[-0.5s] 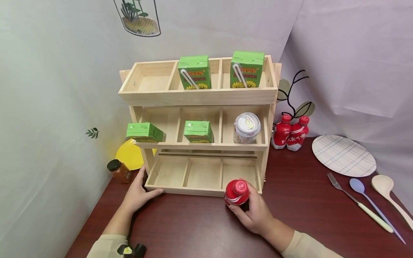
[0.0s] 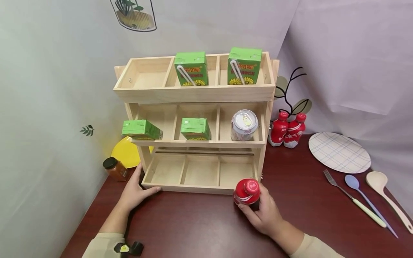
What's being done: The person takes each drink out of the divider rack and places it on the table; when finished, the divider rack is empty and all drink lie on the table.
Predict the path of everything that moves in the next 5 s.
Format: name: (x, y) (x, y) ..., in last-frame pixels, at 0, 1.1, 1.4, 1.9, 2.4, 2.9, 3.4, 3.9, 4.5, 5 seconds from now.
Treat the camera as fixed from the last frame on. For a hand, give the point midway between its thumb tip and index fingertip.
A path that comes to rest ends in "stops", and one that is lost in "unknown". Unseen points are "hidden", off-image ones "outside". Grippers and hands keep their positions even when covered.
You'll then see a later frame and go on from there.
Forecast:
red drink bottle: (247, 193) (282, 182) (282, 179) (277, 170) (279, 155) (282, 148) (282, 142) stops
right hand: (244, 196) (281, 186) (281, 184) (276, 176) (277, 160) (281, 153) (281, 147) (278, 147) (279, 147) (282, 145)

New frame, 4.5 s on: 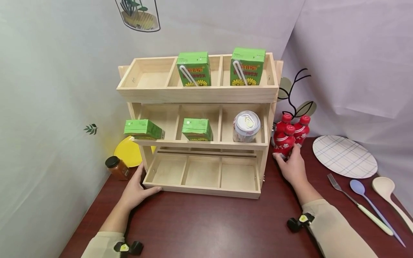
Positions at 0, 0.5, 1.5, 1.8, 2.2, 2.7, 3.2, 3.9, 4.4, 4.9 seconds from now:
silver soda can: (247, 126) (247, 126) (247, 126) (247, 126) (246, 127) (247, 129) (253, 134) (258, 137) (295, 143) (310, 139)
right hand: (282, 149) (285, 147) (294, 128) (260, 127) (245, 130) (248, 135) (253, 133) (254, 135) (292, 134) (310, 127)

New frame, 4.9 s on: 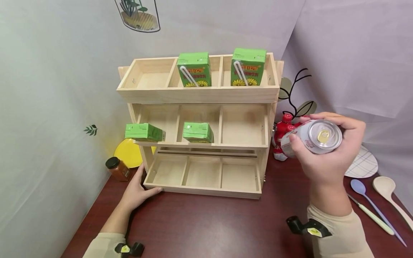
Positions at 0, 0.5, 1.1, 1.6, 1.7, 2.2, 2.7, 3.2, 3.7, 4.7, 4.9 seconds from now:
silver soda can: (311, 139) (318, 133) (313, 132) (312, 136) (312, 136) (307, 146) (306, 148) (303, 148) (303, 148) (298, 150) (298, 150)
right hand: (312, 128) (318, 118) (311, 117) (312, 122) (312, 123) (308, 135) (307, 138) (305, 137) (304, 136) (311, 130) (313, 127)

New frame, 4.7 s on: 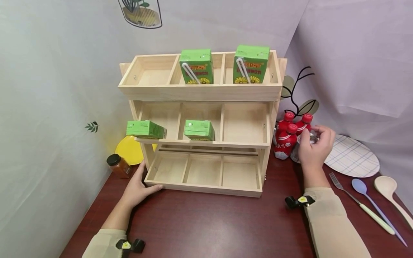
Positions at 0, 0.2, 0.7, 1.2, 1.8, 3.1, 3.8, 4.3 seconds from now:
green drink carton: (199, 130) (199, 130) (199, 130) (199, 130) (199, 130) (199, 135) (201, 136) (209, 138)
right hand: (313, 129) (315, 126) (308, 123) (272, 129) (235, 131) (200, 141) (204, 142) (212, 142)

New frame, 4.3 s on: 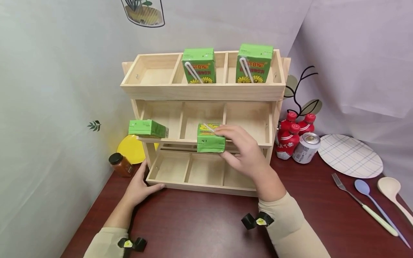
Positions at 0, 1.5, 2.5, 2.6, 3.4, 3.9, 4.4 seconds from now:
green drink carton: (211, 138) (218, 137) (226, 134) (227, 133) (238, 139) (238, 142) (247, 147)
right hand: (214, 141) (227, 138) (237, 133) (239, 134) (246, 137) (249, 141) (262, 148)

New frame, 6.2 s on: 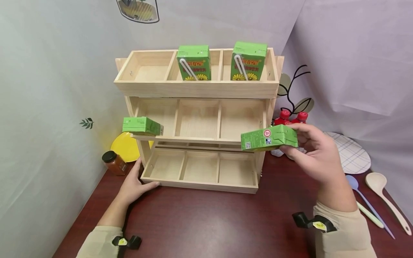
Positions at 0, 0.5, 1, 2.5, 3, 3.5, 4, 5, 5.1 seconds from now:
green drink carton: (269, 138) (280, 139) (290, 140) (287, 163) (287, 162) (284, 161) (283, 161) (287, 160) (287, 160)
right hand: (285, 139) (297, 140) (308, 140) (292, 159) (293, 159) (290, 158) (286, 158) (231, 146) (217, 149)

